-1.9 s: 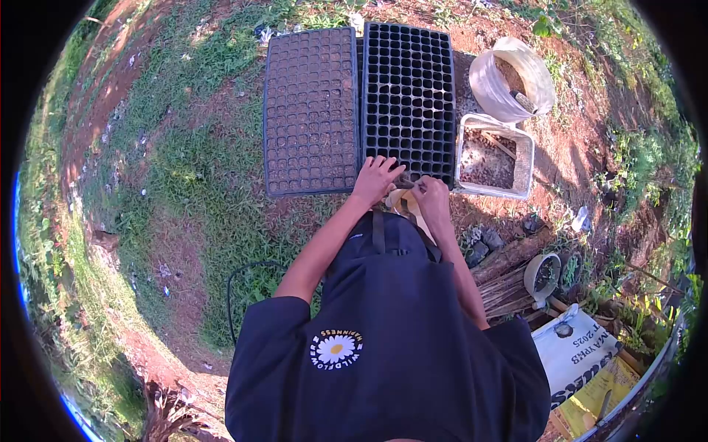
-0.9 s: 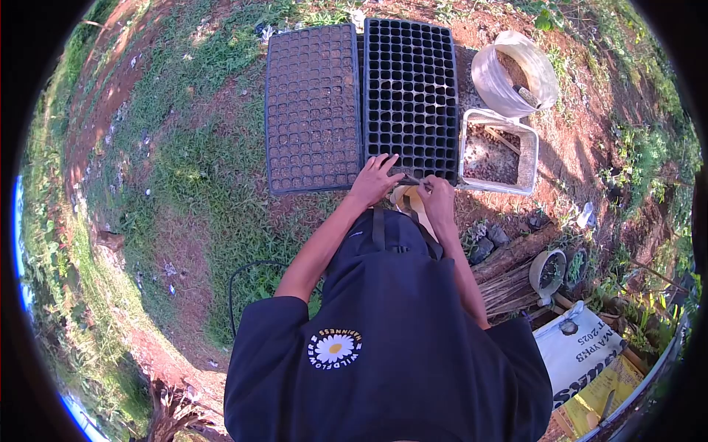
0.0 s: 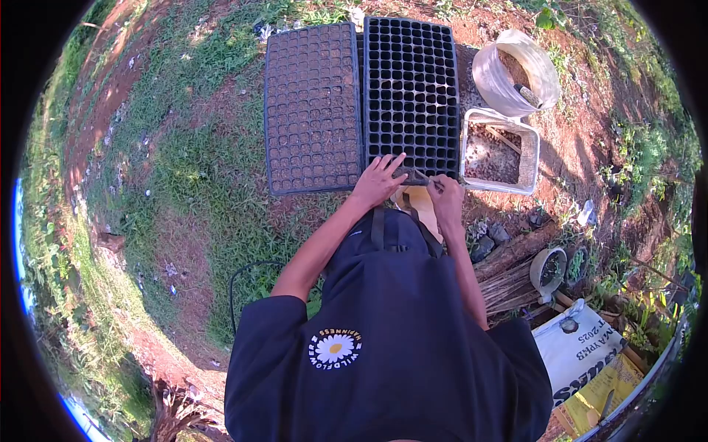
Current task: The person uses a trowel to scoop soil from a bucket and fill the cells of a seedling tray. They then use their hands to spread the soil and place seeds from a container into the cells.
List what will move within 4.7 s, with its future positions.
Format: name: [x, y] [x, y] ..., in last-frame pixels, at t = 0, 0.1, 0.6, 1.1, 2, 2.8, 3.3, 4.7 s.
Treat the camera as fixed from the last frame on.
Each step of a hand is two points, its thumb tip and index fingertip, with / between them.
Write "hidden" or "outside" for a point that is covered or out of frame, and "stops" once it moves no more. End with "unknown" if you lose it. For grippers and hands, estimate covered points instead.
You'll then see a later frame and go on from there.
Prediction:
thin wooden stick: [426, 179] [426, 180] [422, 183] [419, 181] [419, 179] [423, 185] [439, 173] [486, 90]
left hand: [398, 187]/[405, 176] [397, 188]/[404, 177] [398, 186]/[405, 169] [399, 187]/[403, 175] [394, 182]/[404, 170] [388, 185]/[405, 172] [391, 181]/[410, 170] [408, 160]/[403, 157]
right hand: [430, 182]/[434, 178] [429, 186]/[432, 182] [427, 188]/[430, 185] [425, 189]/[427, 184] [424, 188]/[425, 183] [428, 194]/[430, 190] [442, 183]/[443, 177] [503, 84]/[512, 82]

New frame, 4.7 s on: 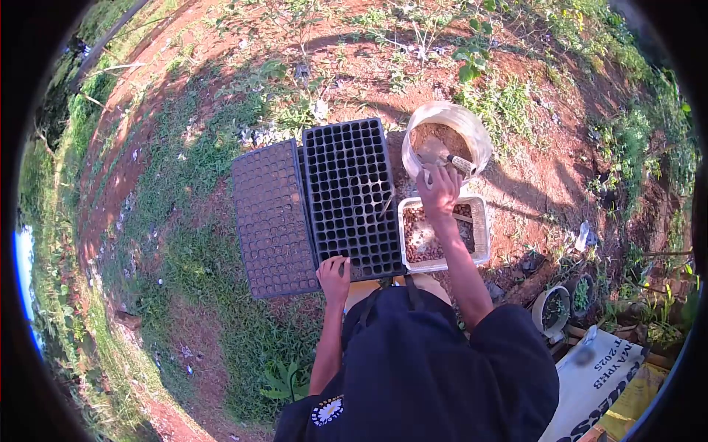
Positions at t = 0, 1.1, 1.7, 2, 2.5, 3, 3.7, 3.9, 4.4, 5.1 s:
metal hand trowel: [442, 155] [463, 149] [450, 159] [449, 160] [450, 154] [451, 144] [444, 137] [435, 153] [456, 138] [456, 137]
left hand: [350, 262]/[347, 260] [367, 274]/[354, 248] [365, 268]/[352, 242] [365, 268]/[352, 243] [365, 272]/[349, 254] [370, 270]/[354, 251] [370, 269]/[355, 251] [368, 258]/[352, 245] [410, 133]/[394, 116] [418, 123]/[418, 119]
right hand: [418, 171]/[426, 165] [473, 150]/[473, 145] [450, 164]/[459, 154] [451, 165]/[461, 156] [462, 158]/[462, 147] [454, 155]/[455, 152] [453, 155]/[455, 135] [455, 165]/[445, 144] [467, 163]/[471, 146] [466, 163]/[474, 151]

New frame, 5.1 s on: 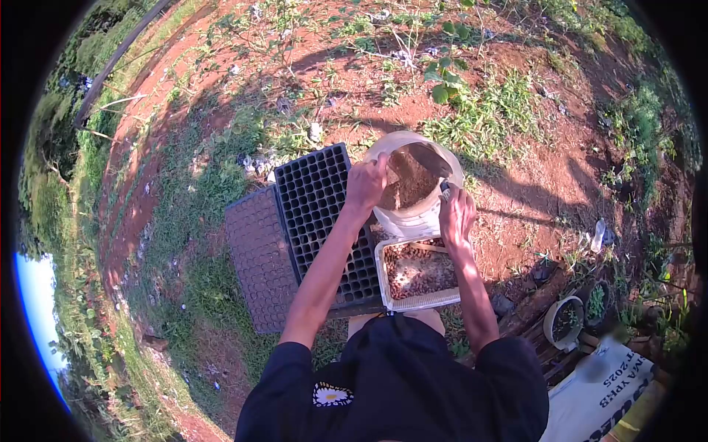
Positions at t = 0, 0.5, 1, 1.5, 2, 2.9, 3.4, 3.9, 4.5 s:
metal hand trowel: [435, 168] [423, 184] [443, 184] [430, 188] [428, 179] [410, 184] [399, 182] [395, 183] [400, 177]
left hand: [382, 168]/[381, 164] [392, 176]/[393, 170] [390, 173]/[393, 165] [383, 163]/[383, 154] [372, 160]/[371, 161] [370, 174]/[370, 176] [321, 206]/[315, 194] [286, 263]/[281, 253] [273, 293]/[269, 284]
right hand: [446, 199]/[453, 184] [431, 202]/[428, 183] [444, 208]/[457, 194] [439, 200]/[448, 194] [441, 195]/[444, 187] [421, 185]/[423, 178] [411, 188]/[415, 178] [411, 189]/[414, 178] [425, 190]/[427, 177]

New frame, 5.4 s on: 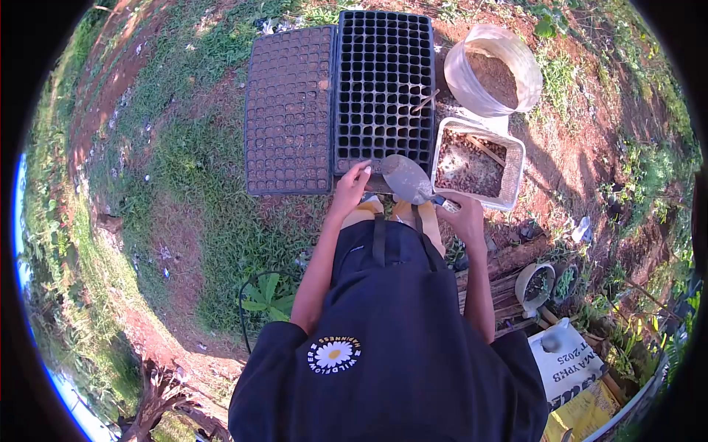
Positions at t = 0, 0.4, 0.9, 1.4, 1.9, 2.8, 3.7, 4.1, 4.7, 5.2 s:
metal hand trowel: [412, 183] [402, 195] [401, 194] [400, 193] [400, 194] [505, 137] [481, 73] [486, 68] [490, 87] [476, 87]
left hand: [367, 170]/[370, 163] [374, 177]/[373, 172] [378, 176]/[377, 170] [379, 175]/[376, 167] [381, 174]/[380, 165] [397, 101]/[399, 96] [471, 81]/[470, 59] [466, 85]/[462, 75] [467, 92]/[462, 80] [466, 92]/[462, 81]
right hand: [436, 208]/[441, 195] [422, 217]/[427, 205] [421, 213]/[427, 202] [424, 210]/[427, 202] [422, 207]/[424, 205] [526, 178]/[522, 176] [496, 82]/[494, 82] [501, 85]/[503, 69] [505, 95]/[502, 86] [489, 100]/[495, 91]

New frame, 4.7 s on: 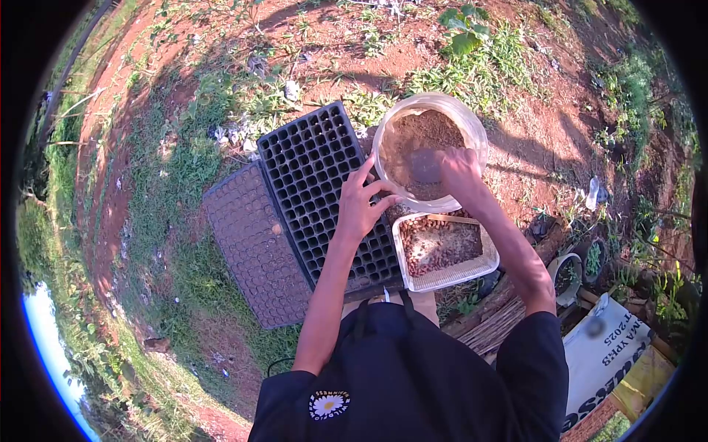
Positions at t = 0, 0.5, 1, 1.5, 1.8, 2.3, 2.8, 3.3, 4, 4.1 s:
metal hand trowel: [427, 167] [413, 172] [418, 151] [414, 229] [389, 281] [385, 300] [383, 300] [384, 301] [391, 299] [391, 298]
left hand: [398, 204]/[390, 190] [398, 202]/[390, 189] [364, 214]/[355, 192] [318, 277]/[316, 265] [344, 286]/[342, 275] [360, 292]/[361, 281] [360, 292]/[360, 282] [362, 294]/[361, 284] [370, 289]/[370, 279] [369, 288]/[369, 279]
right hand: [446, 167]/[439, 158] [431, 180]/[436, 163] [451, 168]/[453, 155] [454, 247]/[459, 228] [419, 295]/[423, 282] [407, 311]/[412, 301] [404, 310]/[409, 299] [405, 312]/[410, 301] [414, 308]/[419, 297] [414, 306]/[419, 297]

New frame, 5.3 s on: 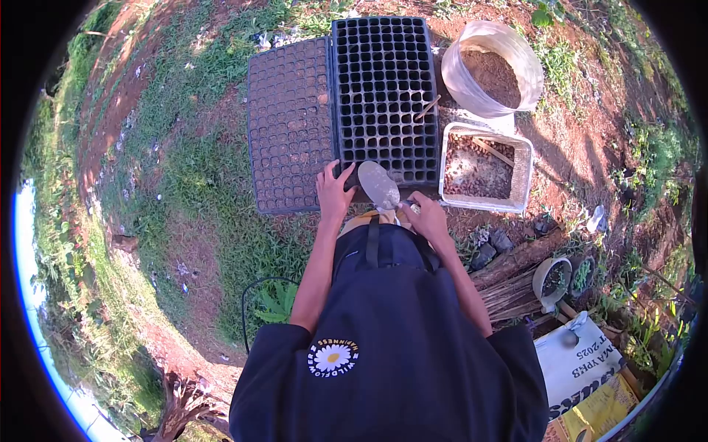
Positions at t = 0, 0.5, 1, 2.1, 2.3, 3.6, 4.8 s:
metal hand trowel: [382, 189] [386, 190] [416, 161] [406, 170] [406, 170] [478, 82] [478, 82]
thin wooden stick: [427, 107] [427, 107] [427, 107] [427, 107] [427, 107] [427, 107] [427, 183]
left hand: [355, 189]/[353, 165] [359, 190]/[359, 173] [360, 188]/[361, 173] [361, 189]/[362, 173] [361, 189]/[362, 173] [362, 188]/[362, 173] [385, 189]/[387, 172]
right hand: [401, 207]/[410, 205] [407, 208]/[416, 207] [427, 199]/[435, 189] [425, 204]/[426, 192] [425, 205]/[425, 192] [452, 112]/[463, 102] [435, 201]/[433, 180]

